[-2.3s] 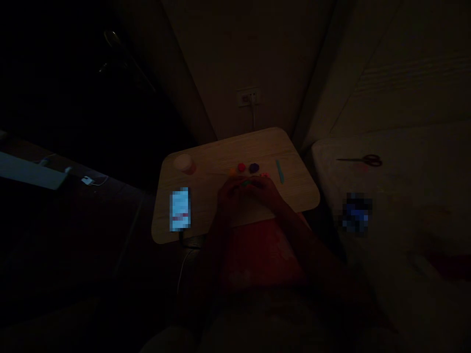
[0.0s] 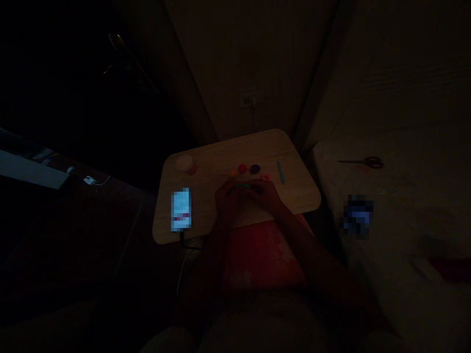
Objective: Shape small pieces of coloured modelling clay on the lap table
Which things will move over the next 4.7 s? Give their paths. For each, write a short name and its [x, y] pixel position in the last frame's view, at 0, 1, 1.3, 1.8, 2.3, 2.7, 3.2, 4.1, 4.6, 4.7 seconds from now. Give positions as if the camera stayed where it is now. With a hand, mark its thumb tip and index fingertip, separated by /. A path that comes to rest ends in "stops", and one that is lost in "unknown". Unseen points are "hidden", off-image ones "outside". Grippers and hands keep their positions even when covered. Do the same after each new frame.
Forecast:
left hand: [241, 186]/[242, 186] [247, 189]/[244, 183] [248, 189]/[244, 184] [247, 190]/[248, 187] [246, 189]/[245, 181] [247, 190]/[247, 185] stops
right hand: [243, 191]/[242, 187] [250, 182]/[248, 191] [249, 183]/[250, 195] [245, 184]/[246, 192] [246, 186]/[242, 187] [244, 188]/[240, 188] [245, 192]/[241, 188] [248, 187]/[244, 188] stops

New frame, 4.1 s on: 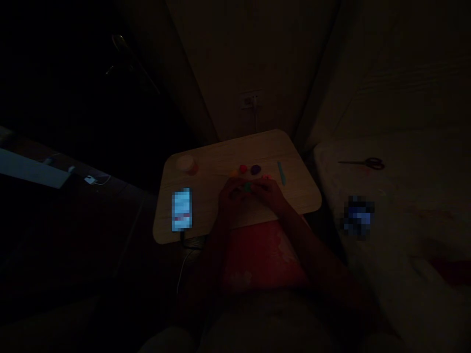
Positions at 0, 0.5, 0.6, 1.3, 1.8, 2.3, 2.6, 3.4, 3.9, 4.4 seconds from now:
left hand: [249, 191]/[247, 183] [250, 193]/[251, 183] [250, 192]/[250, 185] [245, 188]/[245, 189] [249, 189]/[246, 193] [245, 188]/[244, 196] [242, 184]/[244, 194] [251, 190]/[251, 197] [251, 188]/[251, 195] [250, 191]/[246, 191]
right hand: [249, 187]/[245, 188] [249, 187]/[246, 189] [248, 188]/[245, 190] [242, 197]/[242, 192] [248, 188]/[252, 199] [243, 195]/[246, 194] [246, 191]/[245, 185] [251, 188]/[249, 187] [248, 187]/[249, 186] [253, 184]/[253, 186]

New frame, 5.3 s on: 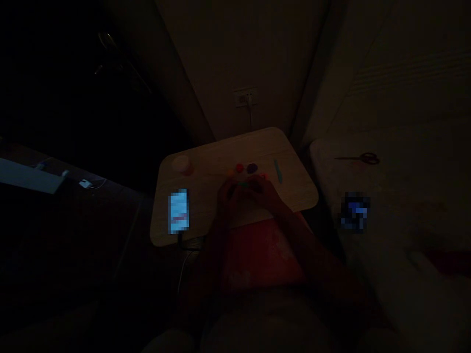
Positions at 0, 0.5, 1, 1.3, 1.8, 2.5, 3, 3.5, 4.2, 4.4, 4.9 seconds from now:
left hand: [241, 185]/[240, 188] [241, 187]/[238, 193] [239, 185]/[237, 190] [239, 185]/[240, 184] [244, 188]/[245, 187] [245, 188]/[241, 197] [195, 205]/[184, 201] [208, 198]/[202, 191] [248, 193]/[246, 197] [247, 192]/[244, 196] [244, 188]/[242, 196]
right hand: [243, 191]/[246, 187] [240, 196]/[246, 193] [243, 190]/[243, 192] [243, 190]/[244, 195] [245, 187]/[249, 198] [243, 188]/[246, 189] stops

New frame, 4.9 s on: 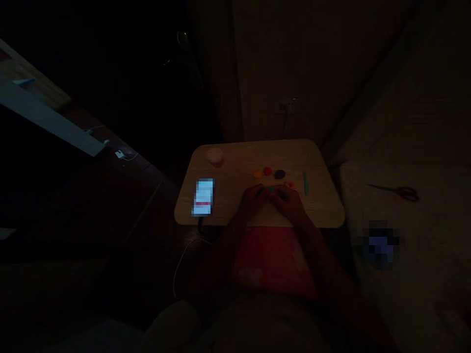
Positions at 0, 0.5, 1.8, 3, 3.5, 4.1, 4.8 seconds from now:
left hand: [268, 190]/[264, 198] [269, 191]/[266, 195] [267, 192]/[266, 192] [266, 188]/[262, 187] [268, 190]/[263, 195] stops

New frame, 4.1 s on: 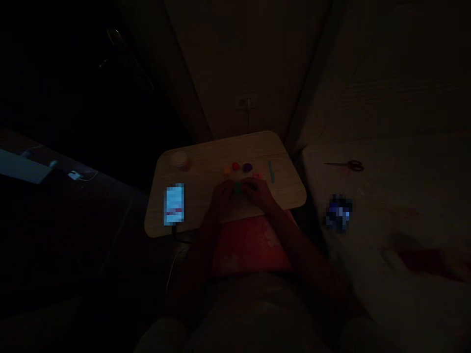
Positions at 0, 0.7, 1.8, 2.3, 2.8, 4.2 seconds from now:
left hand: [234, 183]/[235, 191] [242, 188]/[237, 192] [241, 189]/[241, 184] [242, 191]/[242, 191] [239, 188]/[235, 197] [238, 189]/[241, 193]

